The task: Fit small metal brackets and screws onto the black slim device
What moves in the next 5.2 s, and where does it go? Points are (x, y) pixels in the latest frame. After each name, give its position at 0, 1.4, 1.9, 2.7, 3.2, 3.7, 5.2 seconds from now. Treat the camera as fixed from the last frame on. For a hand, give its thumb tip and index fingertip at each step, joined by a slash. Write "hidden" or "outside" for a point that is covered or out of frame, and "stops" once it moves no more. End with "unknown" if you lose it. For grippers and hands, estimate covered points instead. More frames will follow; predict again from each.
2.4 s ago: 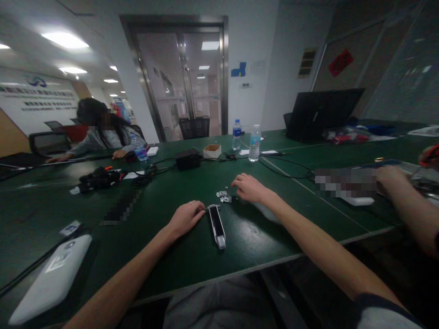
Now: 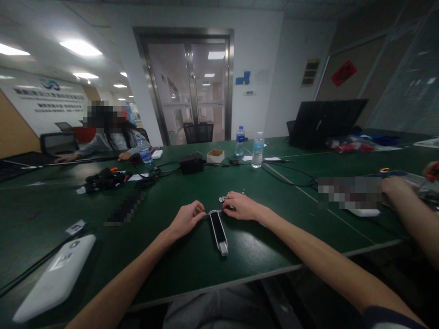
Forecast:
left hand: (206, 213)/(204, 212) (207, 218)/(207, 216) (204, 221)/(205, 221) (206, 220)/(206, 220) (205, 220)/(206, 220) (206, 221)/(206, 221) (209, 214)/(207, 213)

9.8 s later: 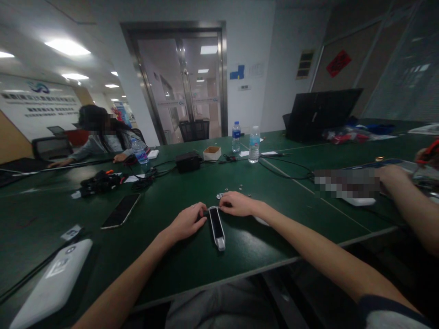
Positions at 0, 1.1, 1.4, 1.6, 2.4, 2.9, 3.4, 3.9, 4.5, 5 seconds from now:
right hand: (221, 209)/(222, 210) (224, 210)/(224, 210) (224, 209)/(224, 210) (224, 210)/(224, 210) (237, 188)/(230, 186) (246, 179)/(241, 175) (241, 187)/(238, 184) (245, 184)/(241, 183) (237, 189)/(233, 187) (225, 208)/(224, 209)

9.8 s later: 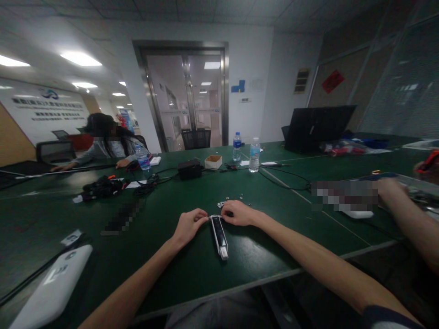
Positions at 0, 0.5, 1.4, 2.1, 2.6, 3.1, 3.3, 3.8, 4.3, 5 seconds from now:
right hand: (225, 217)/(224, 219) (224, 217)/(224, 219) (224, 217)/(224, 219) (224, 217)/(224, 219) (229, 203)/(228, 194) (230, 200)/(234, 198) (234, 200)/(238, 202) (240, 200)/(237, 202) (236, 202)/(234, 205) (236, 202)/(233, 205)

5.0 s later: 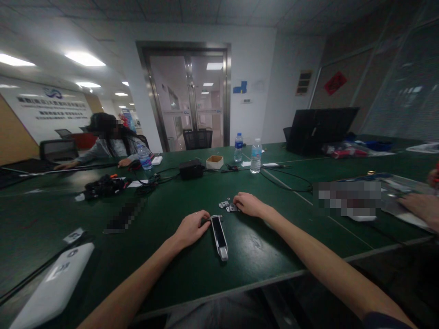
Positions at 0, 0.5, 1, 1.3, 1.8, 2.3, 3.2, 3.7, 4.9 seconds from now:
right hand: (238, 203)/(234, 206) (238, 204)/(235, 206) (237, 206)/(235, 206) (237, 207)/(234, 206) (241, 205)/(235, 206) (244, 204)/(236, 203) (214, 216)/(214, 211) (214, 215)/(214, 210) (224, 218)/(223, 219)

